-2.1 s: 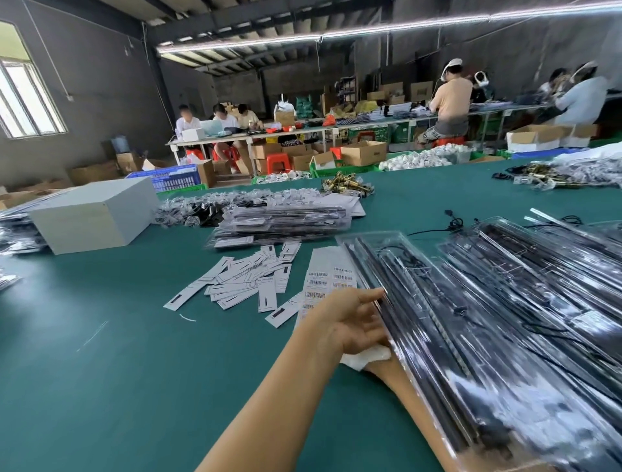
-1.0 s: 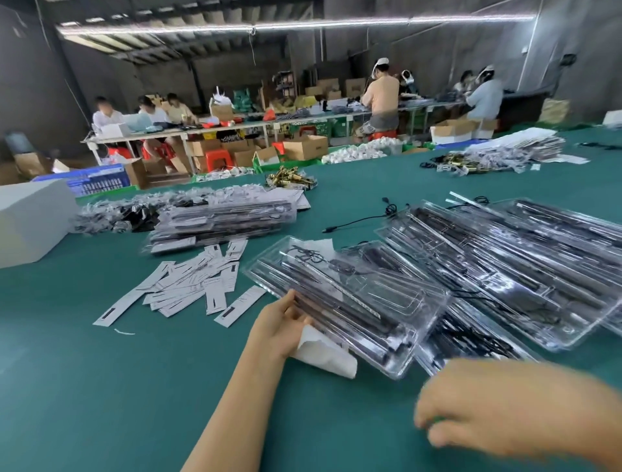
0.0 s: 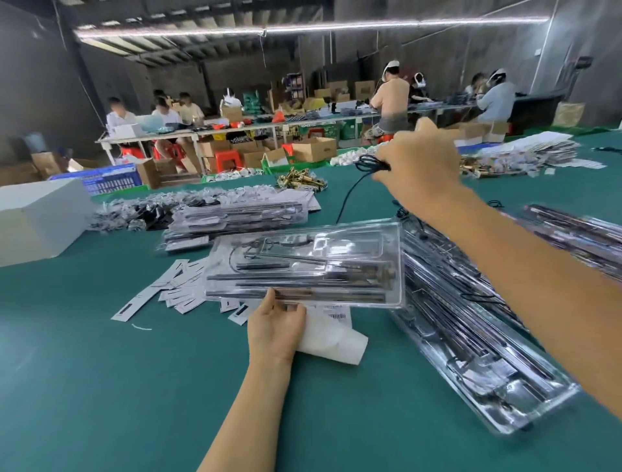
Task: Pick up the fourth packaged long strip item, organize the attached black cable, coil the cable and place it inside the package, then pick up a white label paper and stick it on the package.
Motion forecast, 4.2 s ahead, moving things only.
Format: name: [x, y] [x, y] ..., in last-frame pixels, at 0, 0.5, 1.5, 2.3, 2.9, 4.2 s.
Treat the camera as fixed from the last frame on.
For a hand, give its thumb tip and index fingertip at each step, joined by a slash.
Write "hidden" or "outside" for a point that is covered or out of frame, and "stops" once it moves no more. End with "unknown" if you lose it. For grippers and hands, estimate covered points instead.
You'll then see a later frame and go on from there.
clear blister package of black light strips: [306, 265] [229, 266] [247, 298] [377, 137] [348, 241] [314, 246]
black USB cable: [369, 165] [342, 252] [367, 359] [287, 232] [219, 306] [289, 319]
left hand: [279, 288]/[281, 284] [222, 275]/[225, 275] [205, 270]/[258, 270] [180, 286]/[195, 276] [163, 295]/[171, 290] [286, 281]/[288, 272]
right hand: [375, 166]/[387, 154] [342, 259]/[349, 265] [268, 274]/[280, 280] [376, 147]/[374, 152] [322, 260]/[324, 268] [301, 290]/[290, 289]

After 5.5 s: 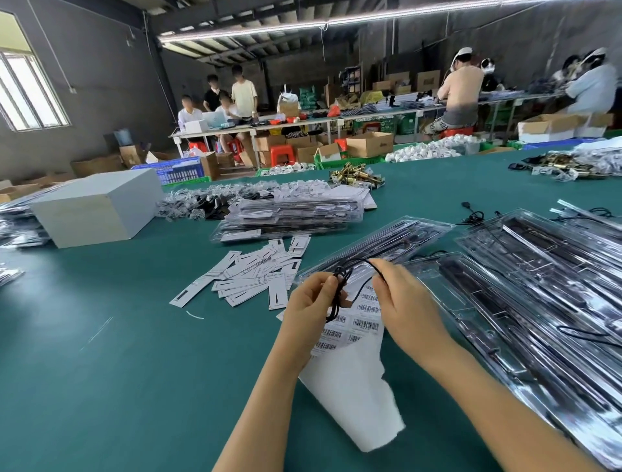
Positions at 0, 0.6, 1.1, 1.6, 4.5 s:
black USB cable: [342, 282] [355, 274] [347, 290] [347, 286] [381, 292]
left hand: [333, 277]/[346, 286] [346, 283]/[356, 273] [349, 285]/[359, 286] [343, 292]/[351, 314] [372, 299]/[373, 287]
right hand: [375, 275]/[370, 258] [380, 277]/[370, 282] [361, 295]/[351, 284] [354, 317]/[353, 271] [380, 277]/[376, 294]

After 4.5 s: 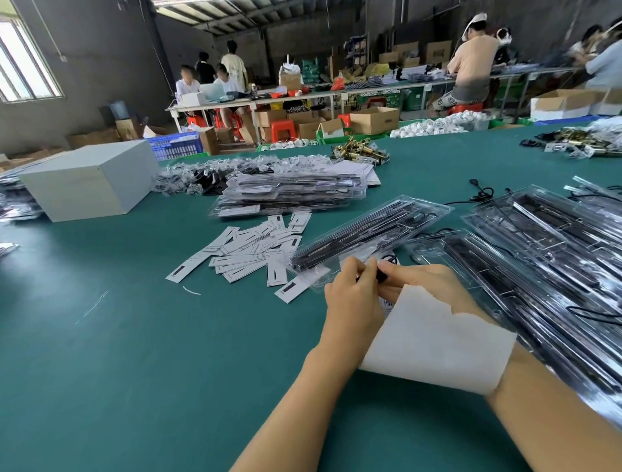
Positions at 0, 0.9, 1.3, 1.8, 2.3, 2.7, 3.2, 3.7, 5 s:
black USB cable: [383, 270] [397, 266] [390, 273] [385, 277] [390, 274] [396, 275] [386, 275] [387, 277] [371, 298]
left hand: [375, 276]/[375, 264] [330, 273]/[347, 287] [362, 279]/[367, 281] [368, 293]/[377, 279] [370, 294]/[392, 277] [378, 293]/[393, 305] [371, 285]/[379, 312] [339, 287]/[331, 270] [379, 276]/[344, 293]
right hand: [383, 253]/[378, 272] [398, 262]/[402, 261] [385, 270]/[385, 270] [381, 274]/[380, 271] [385, 270]/[386, 266] [388, 269]/[390, 270] [379, 271]/[375, 271] [382, 272]/[378, 273] [379, 269]/[383, 278]

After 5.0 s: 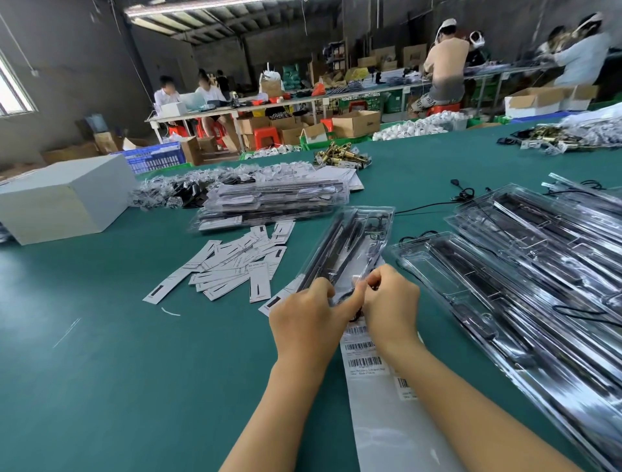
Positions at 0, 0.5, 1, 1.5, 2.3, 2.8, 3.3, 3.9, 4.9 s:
black USB cable: [358, 309] [359, 304] [359, 296] [355, 296] [355, 296] [355, 295] [353, 295] [346, 290] [340, 287]
white label card: [259, 284] [259, 284] [259, 284] [259, 284] [258, 276] [314, 242] [401, 344] [373, 330] [364, 312]
left hand: [364, 287]/[329, 306] [371, 296]/[332, 317] [370, 323]/[330, 317] [220, 267]/[248, 286] [255, 291]/[239, 291] [293, 254]/[303, 261] [370, 344]/[361, 354] [348, 326]/[345, 323] [354, 324]/[346, 298]
right hand: [364, 278]/[368, 287] [355, 282]/[368, 292] [354, 288]/[364, 292] [347, 286]/[367, 293] [347, 284]/[365, 290] [347, 284]/[368, 294] [346, 287]/[366, 299] [338, 285]/[365, 302] [370, 292]/[372, 288]

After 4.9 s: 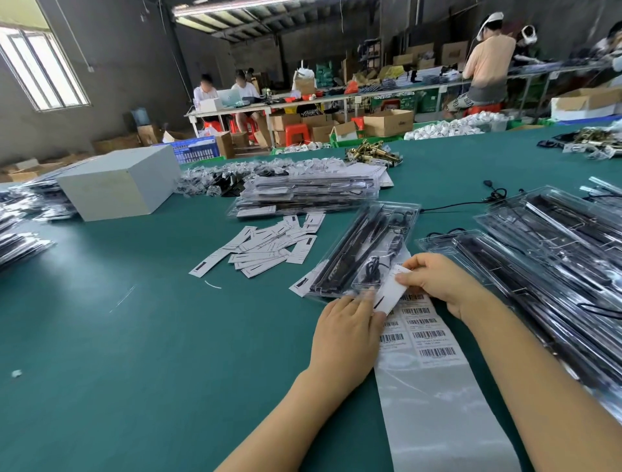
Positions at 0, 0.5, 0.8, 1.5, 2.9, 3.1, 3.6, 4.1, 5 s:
white label card: [391, 289] [388, 290] [386, 287] [378, 283] [374, 279] [375, 276] [376, 276] [379, 275] [377, 270]
left hand: [379, 305]/[373, 283] [390, 315]/[375, 282] [393, 320]/[374, 283] [400, 330]/[384, 288] [394, 322]/[364, 284] [394, 322]/[365, 284] [333, 311]/[343, 301] [341, 318]/[360, 296] [342, 311]/[361, 289]
right hand: [395, 280]/[397, 276] [394, 286]/[400, 270] [389, 280]/[401, 263] [386, 277]/[395, 263] [376, 285]/[393, 266] [373, 279]/[395, 269] [370, 275]/[392, 275] [407, 276]/[396, 278] [372, 283]/[380, 287]

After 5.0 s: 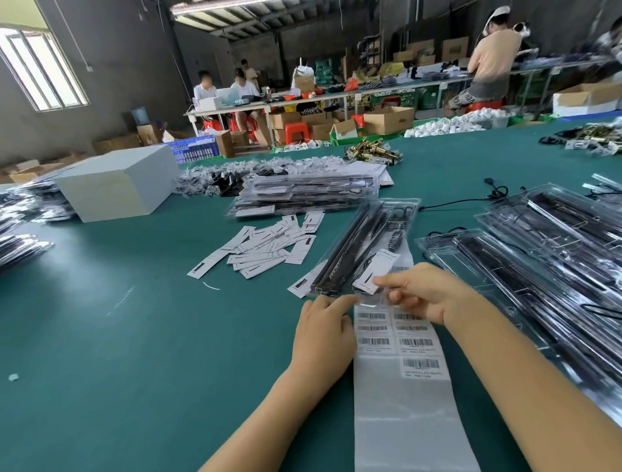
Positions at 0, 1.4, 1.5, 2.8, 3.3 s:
clear blister package of black light strips: [366, 248] [328, 189] [317, 200] [303, 218] [305, 238]
black USB cable: [364, 267] [351, 227] [350, 235] [356, 238] [366, 244]
white label card: [376, 272] [363, 225] [359, 228] [362, 227] [371, 233]
left hand: [341, 313]/[360, 290] [325, 263]/[333, 254] [340, 280]/[336, 254] [315, 256]/[289, 236] [321, 262]/[312, 240]
right hand: [371, 285]/[380, 288] [366, 266]/[364, 245] [374, 261]/[371, 239] [393, 257]/[393, 248] [407, 251]/[404, 249]

